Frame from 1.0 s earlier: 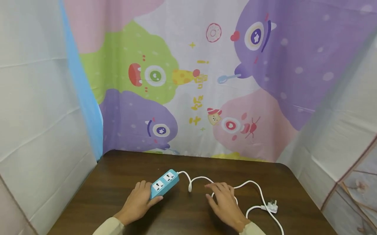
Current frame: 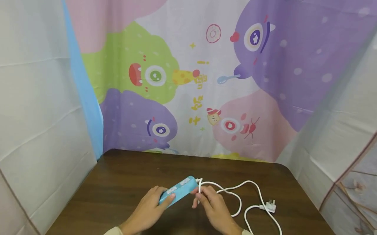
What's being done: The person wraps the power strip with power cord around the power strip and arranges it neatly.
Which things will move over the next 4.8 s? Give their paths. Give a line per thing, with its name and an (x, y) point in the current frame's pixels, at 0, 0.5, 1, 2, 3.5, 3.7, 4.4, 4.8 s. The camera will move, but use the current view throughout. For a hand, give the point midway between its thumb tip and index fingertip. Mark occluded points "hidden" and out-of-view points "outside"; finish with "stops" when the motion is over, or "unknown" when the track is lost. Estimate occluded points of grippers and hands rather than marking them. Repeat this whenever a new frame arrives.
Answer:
blue power strip with white cord: (177, 192) (176, 202) (178, 212) (188, 221) (174, 193) (176, 194) (178, 204) (178, 217)
left hand: (172, 190) (174, 193) (175, 206) (183, 218) (170, 193) (172, 191) (176, 197) (176, 211)
right hand: (192, 191) (189, 205) (191, 212) (199, 209) (193, 207) (193, 207) (193, 210) (197, 213)

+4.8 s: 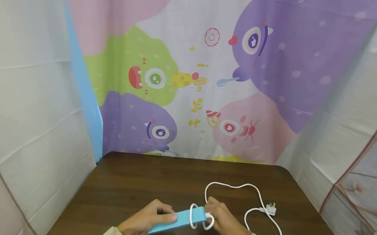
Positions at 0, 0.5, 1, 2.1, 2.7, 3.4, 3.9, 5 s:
blue power strip with white cord: (177, 220) (185, 231) (190, 227) (183, 211) (180, 202) (182, 208) (186, 221) (187, 230)
left hand: (176, 214) (178, 229) (180, 225) (178, 211) (177, 201) (180, 203) (179, 216) (177, 231)
right hand: (197, 216) (195, 219) (196, 212) (194, 206) (195, 209) (194, 213) unknown

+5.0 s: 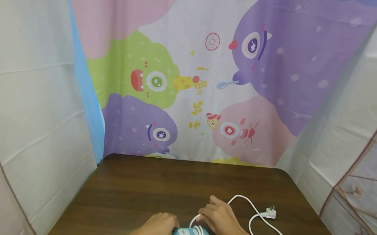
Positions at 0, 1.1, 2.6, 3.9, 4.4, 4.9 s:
blue power strip with white cord: (187, 232) (184, 202) (192, 223) (194, 225) (192, 218) (187, 205)
left hand: (177, 233) (180, 204) (185, 217) (189, 224) (186, 217) (182, 206)

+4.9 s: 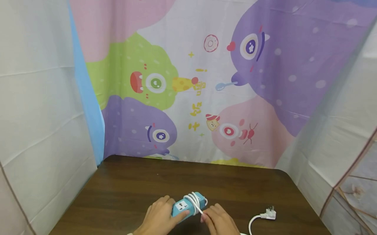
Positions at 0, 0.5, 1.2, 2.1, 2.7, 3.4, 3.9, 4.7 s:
blue power strip with white cord: (186, 206) (184, 200) (188, 209) (191, 233) (188, 213) (184, 202) (184, 205) (188, 218)
left hand: (181, 207) (179, 197) (184, 202) (186, 232) (184, 214) (180, 200) (181, 200) (186, 212)
right hand: (200, 213) (197, 213) (197, 214) (195, 218) (195, 205) (194, 206) (191, 210) (195, 215)

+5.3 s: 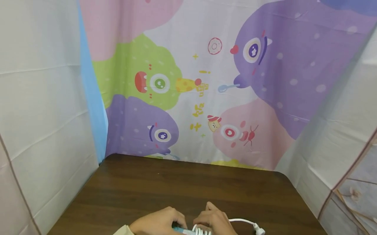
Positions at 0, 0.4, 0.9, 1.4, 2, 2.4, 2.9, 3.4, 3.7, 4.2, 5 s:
blue power strip with white cord: (192, 231) (190, 230) (189, 227) (188, 213) (186, 198) (186, 200) (188, 199) (190, 206) (195, 228) (188, 232) (193, 221)
left hand: (186, 229) (184, 231) (185, 227) (184, 212) (182, 200) (182, 196) (185, 195) (187, 200) (191, 219) (187, 234) (195, 214)
right hand: (190, 221) (190, 217) (191, 212) (192, 204) (193, 205) (192, 209) (193, 215) (196, 219) (198, 218) (195, 220) (194, 211)

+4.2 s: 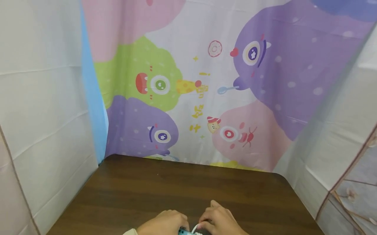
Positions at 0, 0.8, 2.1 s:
blue power strip with white cord: (188, 232) (193, 222) hidden
left hand: (187, 234) (195, 214) unknown
right hand: (195, 220) (194, 212) unknown

